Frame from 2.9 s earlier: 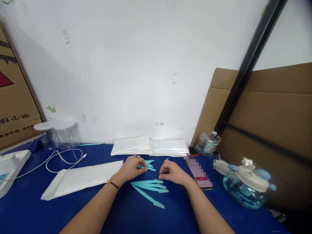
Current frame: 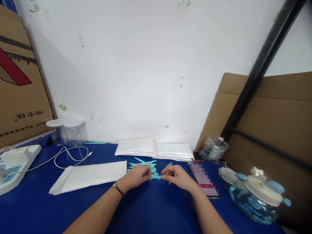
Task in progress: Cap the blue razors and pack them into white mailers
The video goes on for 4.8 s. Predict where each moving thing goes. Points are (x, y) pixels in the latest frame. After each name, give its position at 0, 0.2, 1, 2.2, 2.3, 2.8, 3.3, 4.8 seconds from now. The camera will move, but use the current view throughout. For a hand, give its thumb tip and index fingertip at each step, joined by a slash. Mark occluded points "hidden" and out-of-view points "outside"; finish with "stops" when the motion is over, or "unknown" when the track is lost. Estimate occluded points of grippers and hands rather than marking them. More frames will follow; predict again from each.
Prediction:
light blue razor: hidden hidden (149, 174) (155, 175) (155, 176) (153, 191) stops
clear plastic razor cap: (162, 177) (166, 172) hidden hidden hidden hidden hidden hidden
clear plastic razor cap: hidden hidden hidden (164, 174) (164, 175) (165, 195) stops
left hand: (151, 178)/(150, 178) (151, 172)/(149, 173) (150, 168)/(146, 169) (152, 175)/(150, 177) (153, 178)/(151, 180) (143, 174)/(143, 172) (146, 166)/(145, 170) (144, 171)/(145, 170)
right hand: (163, 176)/(162, 176) (167, 170)/(166, 170) (169, 162)/(167, 164) (163, 173)/(163, 175) (165, 175)/(164, 177) (174, 179)/(173, 179) (169, 169)/(168, 170) (168, 175)/(167, 174)

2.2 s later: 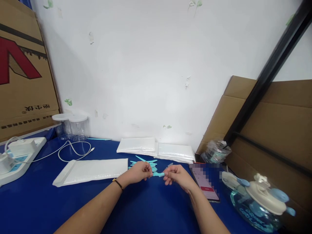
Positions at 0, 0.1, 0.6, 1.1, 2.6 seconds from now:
light blue razor: (156, 174) (156, 175) (153, 190) stops
clear plastic razor cap: (165, 174) (165, 175) (165, 195) stops
left hand: (153, 174)/(151, 175) (154, 177)/(152, 179) (144, 172)/(144, 170) (148, 164)/(147, 168) (145, 170)/(146, 169)
right hand: (165, 173)/(164, 175) (166, 174)/(165, 177) (175, 180)/(174, 179) (170, 169)/(169, 170) (169, 175)/(168, 174)

